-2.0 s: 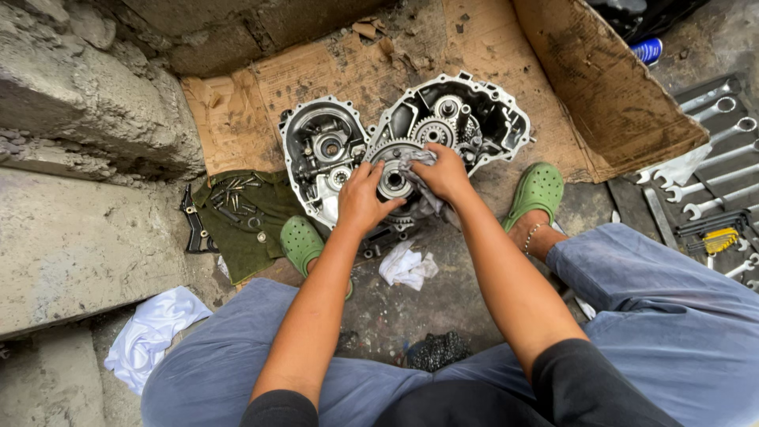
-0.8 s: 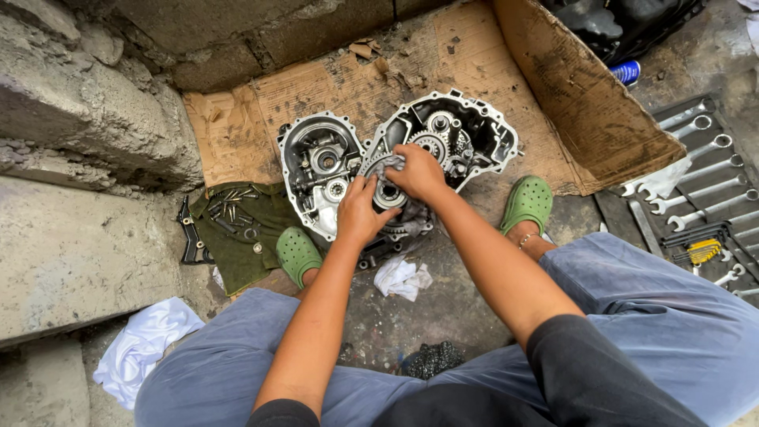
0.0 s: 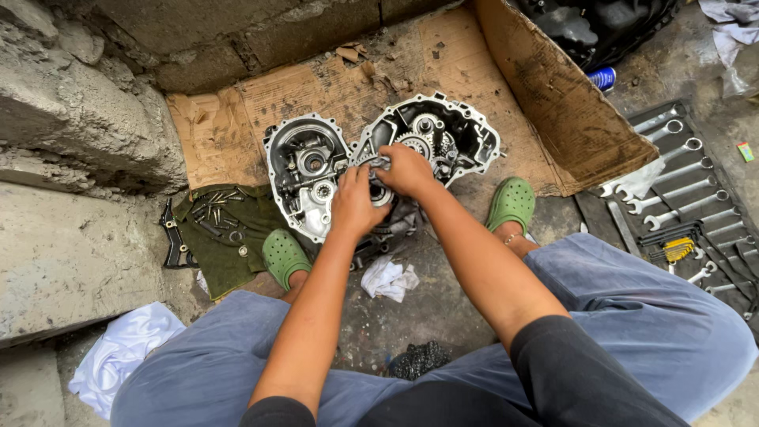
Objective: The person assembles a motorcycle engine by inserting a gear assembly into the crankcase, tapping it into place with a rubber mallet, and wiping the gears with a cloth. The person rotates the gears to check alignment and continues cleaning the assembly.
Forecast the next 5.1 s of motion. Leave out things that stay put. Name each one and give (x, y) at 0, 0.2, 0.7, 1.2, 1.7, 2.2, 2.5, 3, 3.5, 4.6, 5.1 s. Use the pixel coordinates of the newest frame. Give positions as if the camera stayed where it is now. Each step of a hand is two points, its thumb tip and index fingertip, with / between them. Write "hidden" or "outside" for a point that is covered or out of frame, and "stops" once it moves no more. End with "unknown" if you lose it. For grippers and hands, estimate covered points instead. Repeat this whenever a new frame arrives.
grey wiping cloth: (382, 166) (386, 171) (396, 179) (393, 177) (382, 171) (399, 203) (394, 171) (396, 181) (396, 174) (415, 218) (456, 217)
large ring gear with bearing: (378, 186) (376, 188) (379, 188) (379, 187) (378, 187) (381, 186) (377, 187) (377, 190) (376, 190) (401, 192) (453, 193)
left hand: (388, 207)/(366, 165) (388, 205)/(360, 172) (383, 217)/(358, 180) (386, 209)/(358, 182) (391, 212)/(359, 202) (380, 210)/(359, 176) (389, 203)/(357, 196) (382, 211)/(363, 174) (384, 216)/(355, 192) (373, 218)/(376, 172) unknown
right hand: (372, 171)/(379, 151) (378, 173)/(386, 159) (388, 183)/(399, 173) (389, 185)/(400, 175) (378, 173)/(387, 161) (394, 200)/(406, 191) (382, 173)/(394, 160) (390, 181)/(404, 172) (387, 171)/(401, 165) (407, 201)/(414, 196) (446, 207)/(450, 203)

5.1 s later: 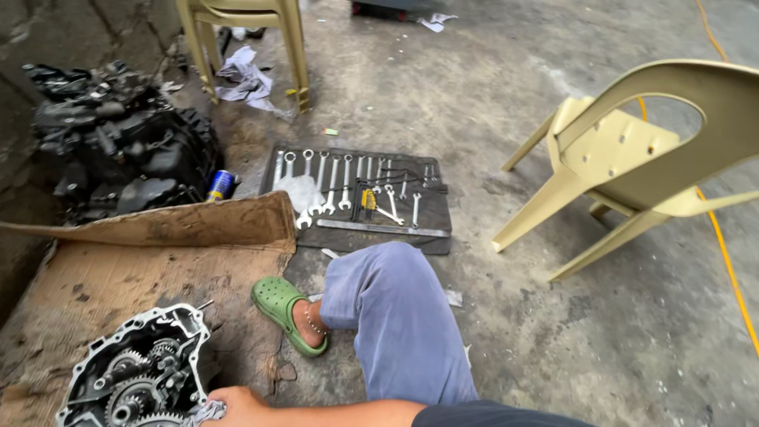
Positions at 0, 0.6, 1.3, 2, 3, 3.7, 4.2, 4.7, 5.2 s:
grey wiping cloth: (209, 412) outside outside outside outside outside outside outside outside
large ring gear with bearing: (160, 421) (160, 421) outside (154, 423) outside outside outside outside outside
right hand: (185, 426)/(193, 410) outside outside outside outside outside outside outside outside

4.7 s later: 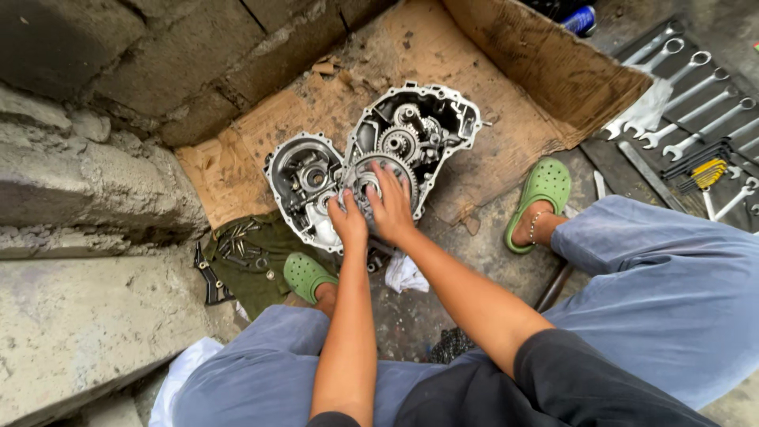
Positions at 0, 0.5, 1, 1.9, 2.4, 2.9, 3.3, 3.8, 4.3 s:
grey wiping cloth: (344, 199) (346, 195) (356, 189) (351, 194) (351, 197) (377, 223) (422, 193) (416, 216) (411, 189)
left hand: (345, 181)/(336, 184) (347, 181)/(339, 183) (360, 191)/(353, 192) (354, 186)/(346, 184) (351, 185)/(346, 187) (373, 210)/(367, 213) (386, 226)/(383, 228) (362, 227)/(361, 226) (357, 220)/(359, 218)
right hand: (365, 181)/(372, 152) (352, 176)/(361, 145) (367, 184)/(382, 149) (356, 202)/(383, 171) (354, 204)/(386, 178) (383, 236)/(399, 217) (414, 184)/(433, 168) (411, 208)/(404, 194) (405, 213)/(394, 188)

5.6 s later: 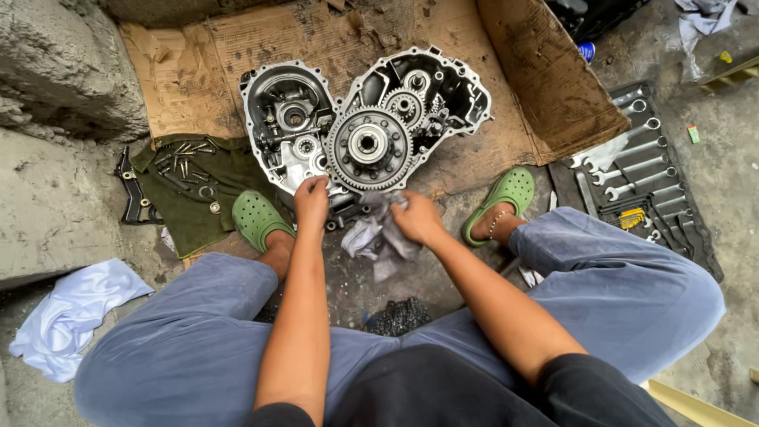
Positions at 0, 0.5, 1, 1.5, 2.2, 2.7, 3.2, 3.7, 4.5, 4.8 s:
grey wiping cloth: (391, 235) (397, 183) (383, 208) (402, 166) (372, 186) (396, 190) (411, 153) (345, 177) (342, 177) (330, 159)
left hand: (326, 167)/(331, 166) (330, 165)/(333, 168) (328, 167)/(333, 166) (325, 167)/(330, 168) (319, 168)/(324, 168) (321, 164)/(326, 166) (322, 164)/(328, 166) (340, 166)/(317, 145) (362, 157)/(357, 136) (346, 139)/(341, 122)
right hand: (388, 201)/(394, 189) (376, 201)/(381, 171) (376, 200)/(376, 182) (389, 185)/(390, 163) (364, 209)/(368, 176) (394, 191)/(397, 175) (393, 181)/(404, 158) (371, 212)/(380, 180) (387, 212)/(390, 203) (381, 219)/(383, 210)

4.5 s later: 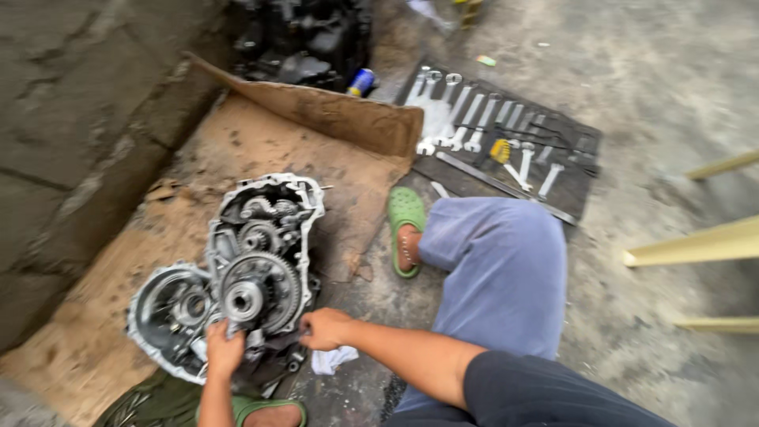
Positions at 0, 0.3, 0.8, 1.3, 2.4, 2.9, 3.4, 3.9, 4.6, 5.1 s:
grey wiping cloth: (243, 344) (222, 339) (238, 339) (241, 340) (290, 285) (315, 331) (296, 313) (299, 325) (291, 339) (294, 357)
left hand: (245, 316)/(231, 301) (221, 315)/(210, 303) (242, 331)/(227, 315) (253, 339)/(231, 321) (305, 295)/(269, 280) (311, 328)/(294, 316) (302, 320)/(276, 295) (295, 340)/(276, 314) (282, 354)/(264, 325) (289, 351)/(254, 322)
right hand: (295, 342)/(297, 328) (302, 344)/(301, 333) (308, 345)/(310, 333) (308, 348)/(309, 337) (312, 317)/(318, 309) (308, 292)/(302, 315) (302, 294)/(302, 311) (303, 298)/(306, 317) (298, 310)/(305, 326) (297, 311)/(302, 325)

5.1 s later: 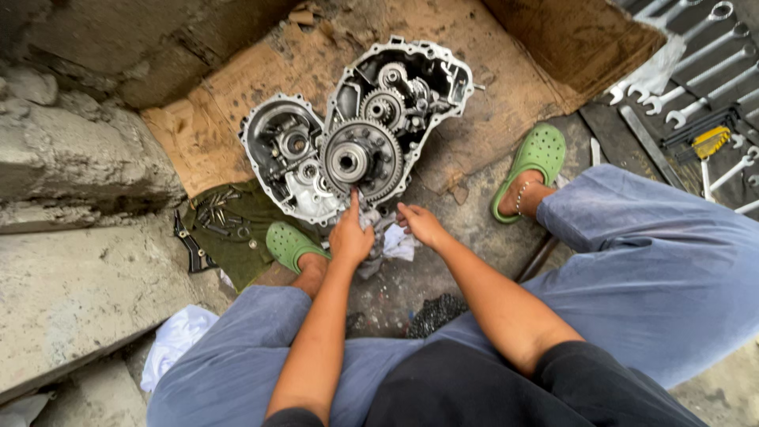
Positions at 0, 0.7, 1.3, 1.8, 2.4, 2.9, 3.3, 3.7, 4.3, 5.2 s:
grey wiping cloth: (371, 235) (350, 217) (350, 209) (358, 218) (361, 233) (357, 225) (354, 216) (358, 214) (346, 225) (398, 160)
left hand: (369, 227)/(351, 185) (339, 217)/(333, 188) (344, 201)/(316, 173) (349, 212)/(333, 175) (357, 216)/(332, 174) (350, 204)/(317, 176) (346, 203)/(326, 183) (352, 209)/(332, 173) (337, 207)/(335, 174) (345, 236)/(318, 203)
right hand: (393, 196)/(389, 211) (388, 203)/(389, 214) (386, 205)/(392, 218) (387, 208)/(393, 222) (385, 217)/(397, 227) (379, 217)/(388, 225) (386, 215)/(396, 224) (387, 215)/(396, 223) (386, 219)/(397, 226) (393, 146)/(398, 137)

